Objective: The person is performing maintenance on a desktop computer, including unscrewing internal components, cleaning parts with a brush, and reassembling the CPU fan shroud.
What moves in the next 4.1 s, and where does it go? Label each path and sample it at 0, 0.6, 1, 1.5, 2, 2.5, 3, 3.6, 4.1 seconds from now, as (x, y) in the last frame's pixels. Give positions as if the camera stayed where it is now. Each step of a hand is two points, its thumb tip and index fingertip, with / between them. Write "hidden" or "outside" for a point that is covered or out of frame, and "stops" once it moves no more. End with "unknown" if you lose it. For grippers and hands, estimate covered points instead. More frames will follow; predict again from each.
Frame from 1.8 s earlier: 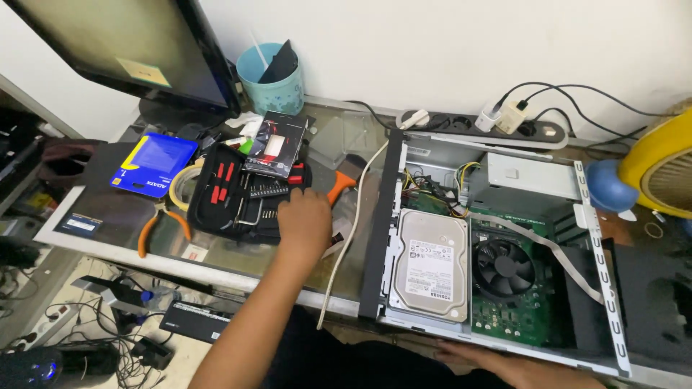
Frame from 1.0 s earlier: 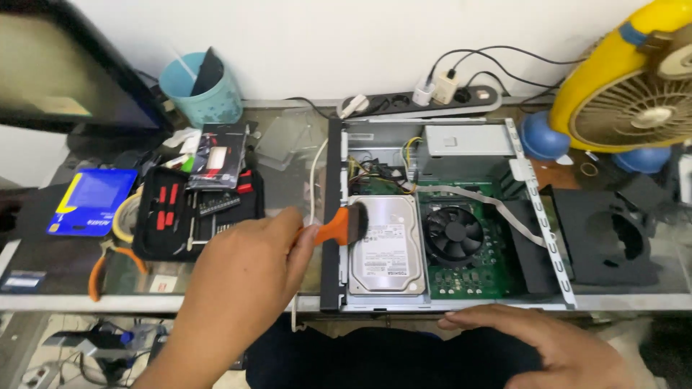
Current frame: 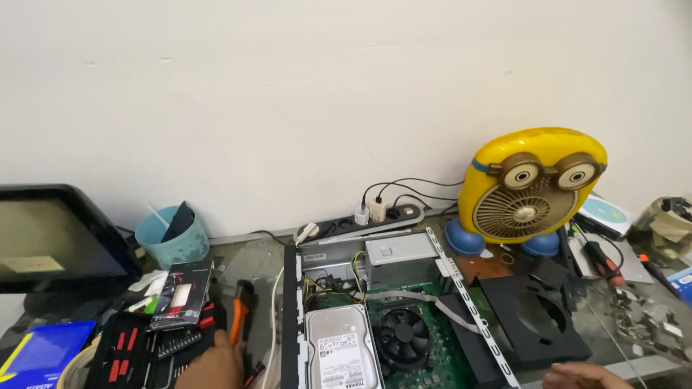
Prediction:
orange-handled brush: (240, 309) (237, 325) stops
black plastic fan shroud: (532, 319) (522, 315) (575, 315) (444, 315) (430, 333) (430, 344) (410, 296) (367, 274) (431, 340)
flat gray cable: (430, 299) (430, 299) (430, 299) (430, 299) (430, 299) hidden hidden (438, 292) (451, 287)
left hand: (243, 345)/(224, 350) (243, 349)/(214, 362) (275, 354)/(242, 346) (397, 378)/(388, 280) (395, 385)/(387, 274) outside/(401, 285) (378, 352)/(376, 245) (339, 334)/(338, 232) outside/(403, 287)
right hand: (583, 388)/(560, 361) (502, 350)/(515, 315) outside/(579, 322) (528, 307)/(465, 308) (466, 295)/(439, 307) (444, 311)/(430, 314) (476, 305)/(470, 288) (454, 308)/(463, 310) (462, 302)/(456, 287)

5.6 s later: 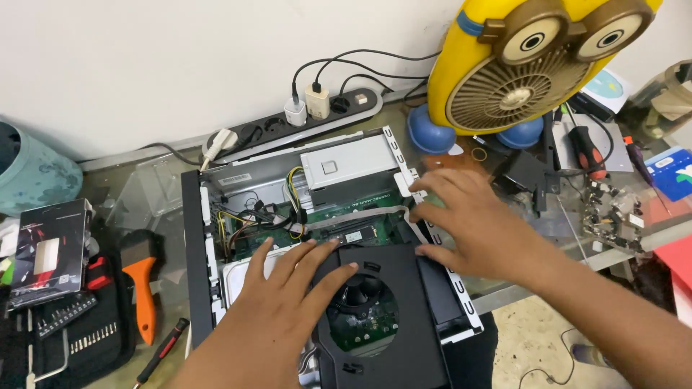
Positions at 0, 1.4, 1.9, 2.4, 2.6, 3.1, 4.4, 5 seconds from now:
black plastic fan shroud: (381, 316) (380, 300) stops
left hand: outside/(356, 268) (396, 213)/(401, 208) (400, 213)/(402, 202) (405, 218)/(408, 201) (403, 217)/(406, 200) (406, 215)/(409, 206) (400, 213)/(405, 213) (401, 216)/(408, 213)
right hand: (418, 254)/(414, 225) (425, 236)/(421, 222) (429, 217)/(412, 209) (420, 223)/(412, 212) (421, 225)/(413, 209) (419, 237)/(414, 211) (422, 232)/(411, 213) (416, 227)/(412, 212)

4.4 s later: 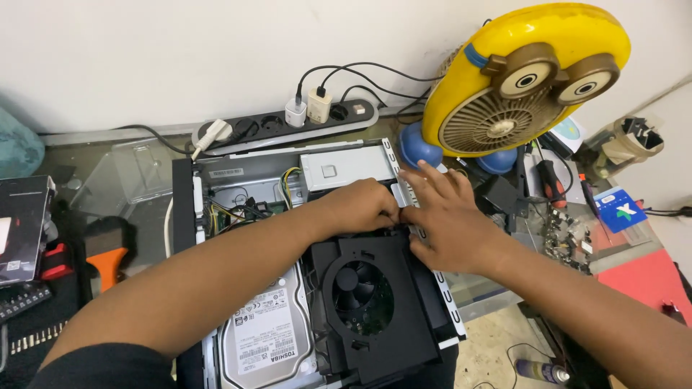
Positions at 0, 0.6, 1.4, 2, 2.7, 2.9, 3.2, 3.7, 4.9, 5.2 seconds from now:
left hand: (394, 223)/(398, 223) (395, 226)/(400, 224) (391, 229)/(398, 220) (389, 228)/(398, 225) (403, 224)/(404, 221) stops

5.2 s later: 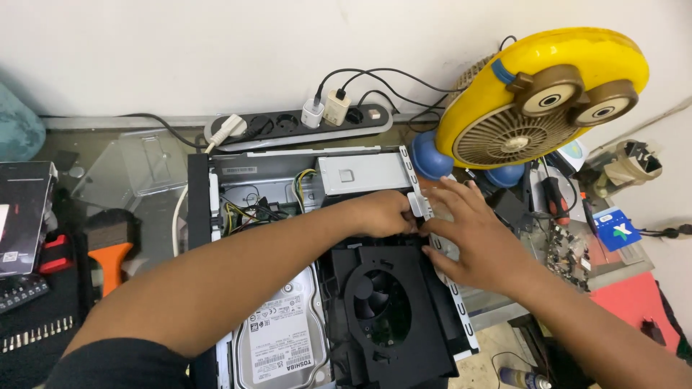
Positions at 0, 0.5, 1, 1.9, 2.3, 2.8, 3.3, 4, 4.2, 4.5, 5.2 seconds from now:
black plastic fan shroud: (395, 314) (395, 314) (395, 314) (397, 291) (388, 284) (379, 297) (379, 298) (385, 312) (388, 308) (384, 301) (378, 297)
flat gray cable: (417, 227) (413, 227) (416, 235) (332, 243) (332, 243) (332, 243) (332, 243) (348, 239) (353, 224) (347, 232) (357, 237)
left hand: (420, 229)/(414, 228) (410, 229)/(407, 228) (433, 237)/(401, 230) outside/(279, 361) outside/(269, 344) outside/(268, 340) outside/(266, 334) (316, 233)/(323, 225) (327, 222)/(329, 225) (328, 227)/(330, 223) (337, 225)/(336, 228)
right hand: (426, 251)/(425, 237) (429, 256)/(421, 237) (468, 304)/(449, 249) (426, 376)/(375, 257) (412, 368)/(364, 258) (396, 368)/(352, 264) (395, 365)/(355, 265) (408, 379)/(361, 271) (402, 369)/(366, 265) (380, 325)/(375, 246) (392, 367)/(367, 241)

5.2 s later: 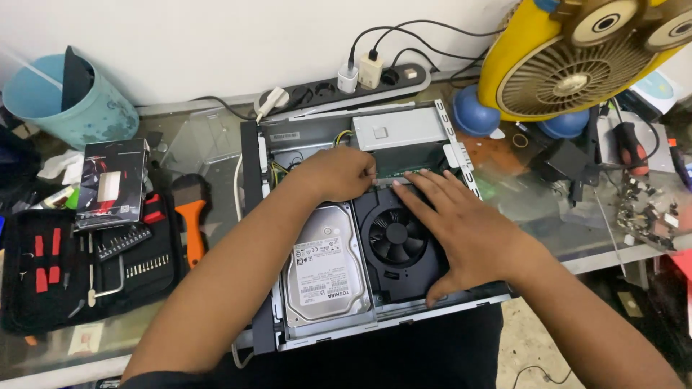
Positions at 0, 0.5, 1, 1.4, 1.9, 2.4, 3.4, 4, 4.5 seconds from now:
flat gray cable: (384, 182) (383, 186) hidden hidden hidden (431, 184) stops
left hand: (371, 179)/(371, 184) (386, 203)/(369, 192) (378, 211)/(386, 182) (373, 218)/(386, 189) (367, 222)/(386, 191) (364, 220)/(385, 192) (354, 293)/(346, 232) (373, 311)/(344, 231) (366, 305)/(316, 252)
right hand: (427, 309)/(395, 188) (423, 303)/(398, 192) (407, 286)/(401, 196) (410, 296)/(403, 199) (409, 295)/(402, 200) (407, 291)/(400, 202) (421, 270)/(392, 268) (426, 374)/(444, 357) (447, 273)/(437, 223)

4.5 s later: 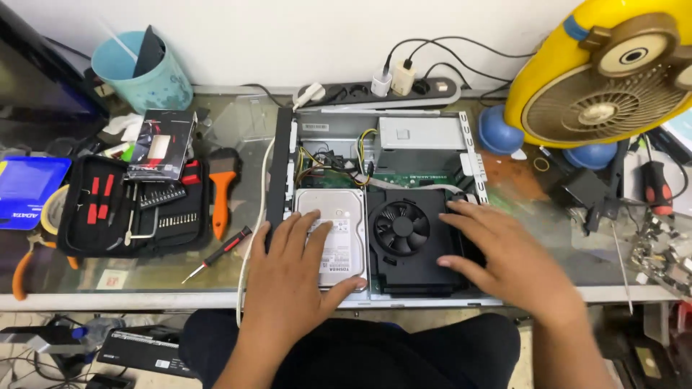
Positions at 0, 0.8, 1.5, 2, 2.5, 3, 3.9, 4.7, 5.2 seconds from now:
left hand: (362, 279)/(326, 225) (358, 279)/(328, 226) (361, 281)/(326, 228) (357, 280)/(330, 229) (232, 280)/(206, 302) (250, 234)/(251, 218) (290, 294)/(270, 252) (286, 290)/(267, 250) (287, 288)/(262, 251)
right hand: (442, 266)/(440, 219) (437, 262)/(434, 238) (436, 268)/(431, 254) (448, 260)/(446, 248) (464, 252)/(462, 228) (506, 260)/(486, 241) (315, 254)/(301, 256) (286, 191)/(283, 202) (291, 204)/(298, 188)

